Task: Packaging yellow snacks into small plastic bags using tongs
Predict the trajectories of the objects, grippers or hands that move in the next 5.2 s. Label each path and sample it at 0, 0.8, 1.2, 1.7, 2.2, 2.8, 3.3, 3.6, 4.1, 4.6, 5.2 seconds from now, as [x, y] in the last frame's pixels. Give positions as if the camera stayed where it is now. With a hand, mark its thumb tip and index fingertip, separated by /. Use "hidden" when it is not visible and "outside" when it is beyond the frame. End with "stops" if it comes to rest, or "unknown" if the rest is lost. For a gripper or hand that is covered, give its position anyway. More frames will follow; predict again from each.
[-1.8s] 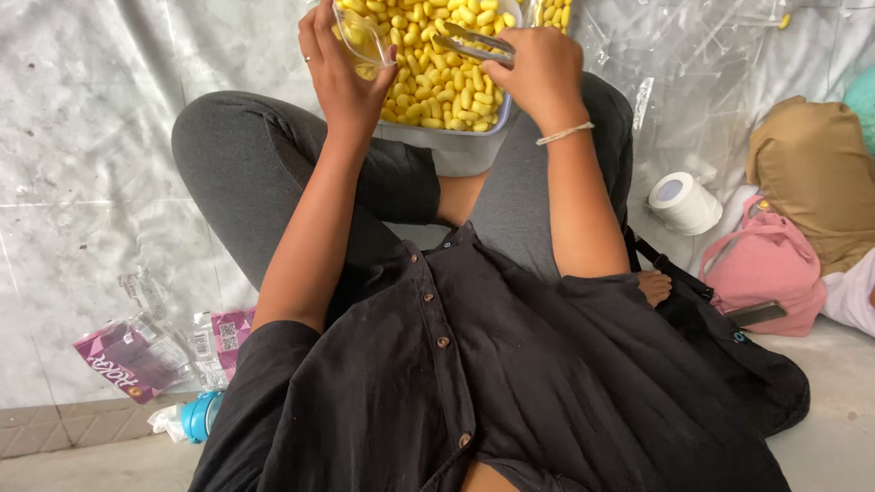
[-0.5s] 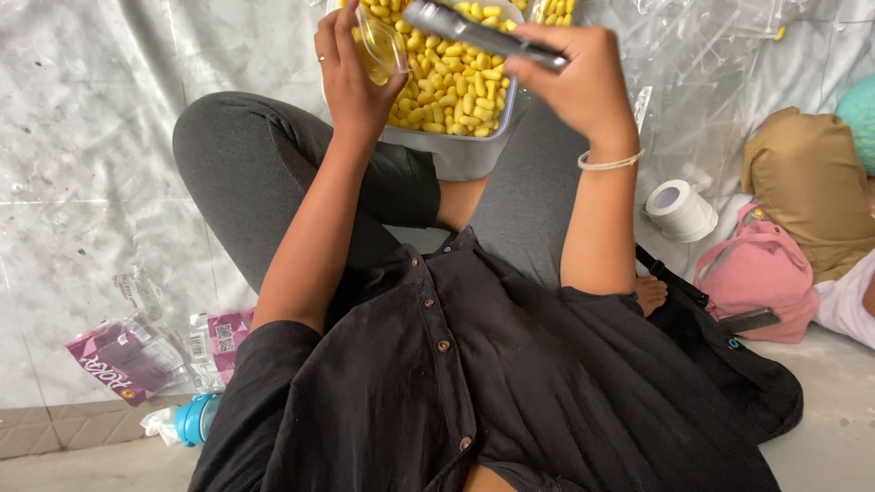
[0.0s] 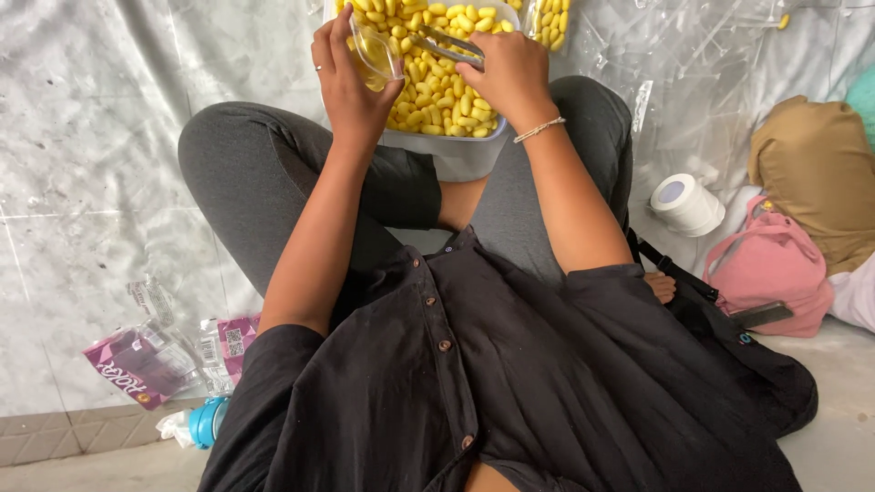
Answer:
metal tongs: [453, 46] [443, 43] [437, 92] [468, 82] [459, 74] [451, 79] [469, 76] [437, 98] [476, 83] [466, 66] [470, 52]
small clear plastic bag: [372, 55] [338, 63] [383, 74] [386, 73] [379, 69] [383, 70] [384, 67] [399, 76] [398, 81] [391, 75] [383, 68]
left hand: [394, 62]/[347, 11] [368, 66]/[317, 11] [401, 90]/[374, 26] [405, 89]/[369, 22] [399, 85]/[355, 23] [402, 86]/[361, 25] [402, 90]/[368, 17] [411, 95]/[396, 41] [413, 97]/[395, 37] [400, 79]/[384, 30] [392, 79]/[370, 23]
right hand: [459, 65]/[475, 52] [466, 70]/[465, 46] [446, 108]/[454, 81] [485, 104]/[495, 70] [461, 86]/[491, 90] [452, 87]/[467, 70] [489, 95]/[494, 64] [429, 112]/[439, 80] [496, 103]/[495, 72] [477, 75]/[497, 83] [495, 62]/[491, 47]

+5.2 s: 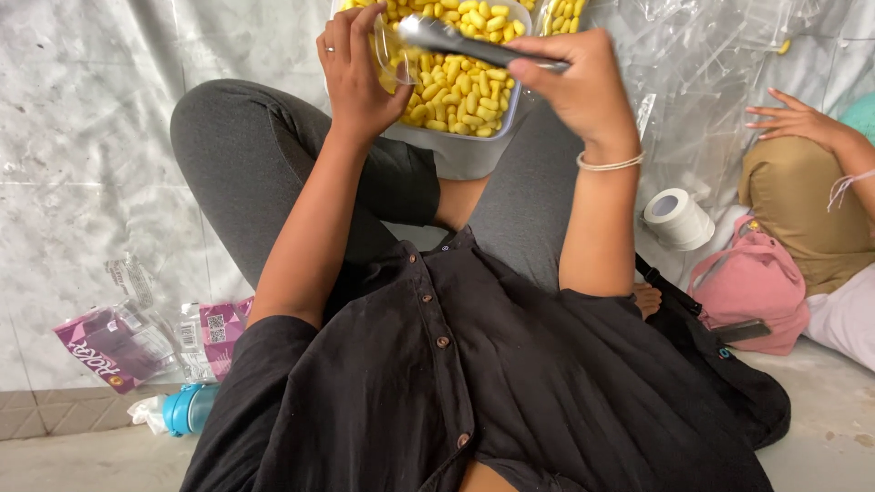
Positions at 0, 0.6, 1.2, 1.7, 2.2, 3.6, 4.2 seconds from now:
metal tongs: [483, 49] [448, 69] [453, 67] [481, 44] [455, 76] [480, 40] [437, 69]
left hand: [399, 70]/[381, 10] [405, 74]/[379, 12] [401, 74]/[376, 10] [396, 70]/[367, 8] [410, 77]/[391, 17] [396, 66]/[364, 5] [403, 70]/[381, 10]
right hand: [507, 62]/[504, 46] [470, 92]/[470, 59] [458, 77]/[482, 90] [511, 62]/[507, 41] [469, 93]/[472, 64] [502, 53]/[505, 34] [451, 93]/[453, 60]

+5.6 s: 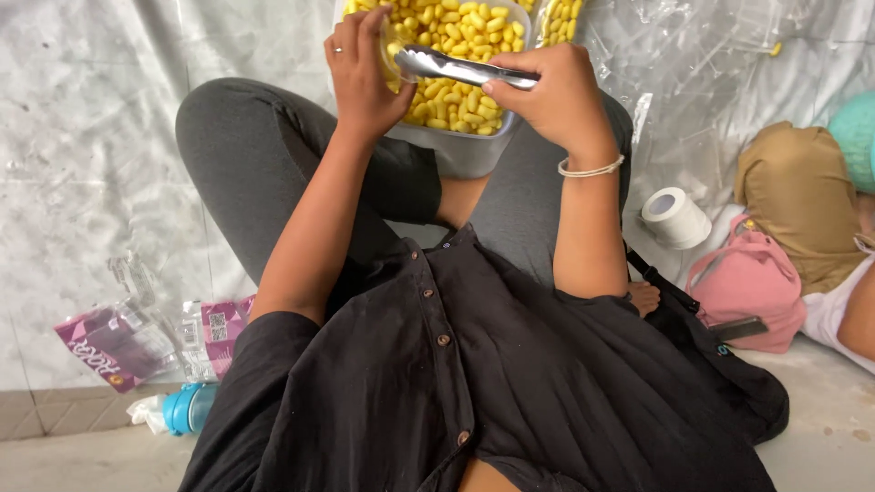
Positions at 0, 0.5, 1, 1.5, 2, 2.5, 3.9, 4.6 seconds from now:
metal tongs: [468, 70] [503, 53] [466, 55] [467, 43] [437, 68] [497, 35] [506, 75] [506, 75]
small clear plastic bag: [392, 57] [400, 56] [400, 56] [394, 55] [388, 56] [399, 46] [399, 76] [401, 74]
left hand: [404, 74]/[387, 12] [409, 75]/[386, 15] [407, 75]/[384, 14] [401, 67]/[380, 6] [402, 65]/[374, 14] [405, 67]/[376, 10] [405, 46]/[402, 42] [399, 36]/[398, 35]
right hand: [491, 86]/[491, 62] [525, 75]/[528, 46] [470, 68]/[484, 57] [476, 59]/[481, 42] [457, 85]/[458, 56] [518, 54]/[515, 31] [413, 52]/[417, 46] [423, 38]/[427, 43]

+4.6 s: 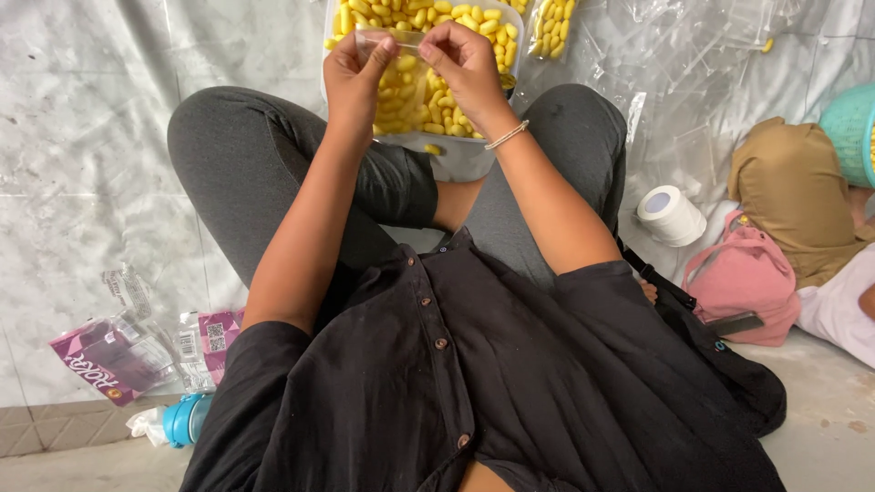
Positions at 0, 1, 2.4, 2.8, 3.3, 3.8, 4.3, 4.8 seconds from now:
small clear plastic bag: [399, 85] [415, 102] outside outside stops
small clear plastic bag: hidden hidden outside outside outside outside [420, 70] [420, 71]
left hand: [394, 43]/[393, 42] [403, 56]/[401, 60] [375, 40]/[393, 37] [372, 34]/[389, 34] [377, 29]/[396, 29] [414, 61]/outside [411, 100]/[402, 20] [428, 98]/[412, 22]
right hand: [419, 45]/[423, 50] [420, 52]/[439, 62] outside outside outside [395, 102]/[396, 84] [432, 86]/[428, 87] [422, 64]/[413, 81]

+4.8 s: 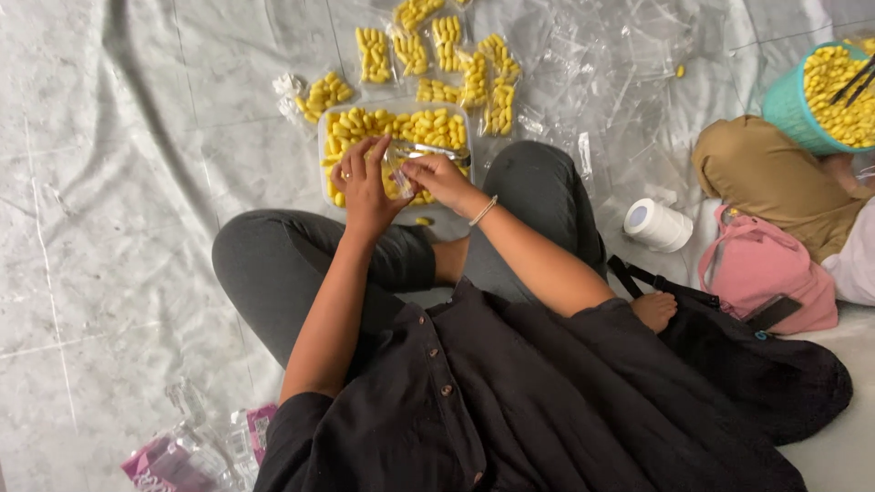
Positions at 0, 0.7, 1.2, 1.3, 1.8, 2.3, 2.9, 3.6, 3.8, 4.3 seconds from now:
metal tongs: [437, 150] [437, 150] [437, 150] [437, 150] [437, 150] [437, 150] [437, 150] [439, 137] [443, 105] [421, 120]
small clear plastic bag: [398, 168] [412, 169] [411, 164] [405, 163] [410, 170] [422, 170] [387, 152] [353, 150] [346, 148] [344, 146]
left hand: [414, 186]/[388, 136] [437, 186]/[411, 153] [421, 164]/[415, 148] [420, 185]/[397, 134] [413, 189]/[415, 139] [419, 186]/[410, 143] [398, 168]/[374, 137] [380, 153]/[342, 123] [369, 150]/[332, 122] [369, 150]/[329, 122]
right hand: [401, 163]/[398, 177] [410, 164]/[414, 167] [419, 158]/[419, 151] [416, 162]/[415, 149] [413, 168]/[420, 157] [411, 165]/[418, 164] [439, 127]/[439, 125] [453, 146]/[456, 133] [459, 120]/[466, 109] [402, 138]/[408, 125]

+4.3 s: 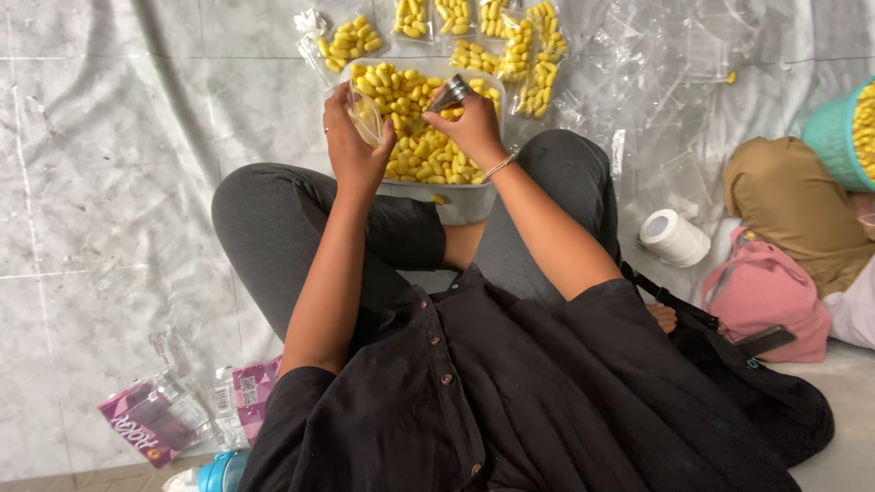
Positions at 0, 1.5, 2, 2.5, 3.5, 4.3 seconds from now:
metal tongs: [447, 96] [434, 103] [468, 97] [460, 91] [444, 89] [461, 87]
small clear plastic bag: [364, 116] [393, 120] [381, 119] [383, 119] [389, 122] [376, 119]
left hand: [387, 122]/[348, 85] [401, 126]/[380, 93] [387, 124]/[363, 90] [388, 126]/[366, 90] [390, 146]/[375, 94] [385, 128]/[358, 89]
right hand: [424, 113]/[432, 99] [406, 130]/[410, 104] [455, 108]/[465, 103] [450, 98]/[456, 98] [424, 106]/[431, 94] [443, 100]/[454, 96]

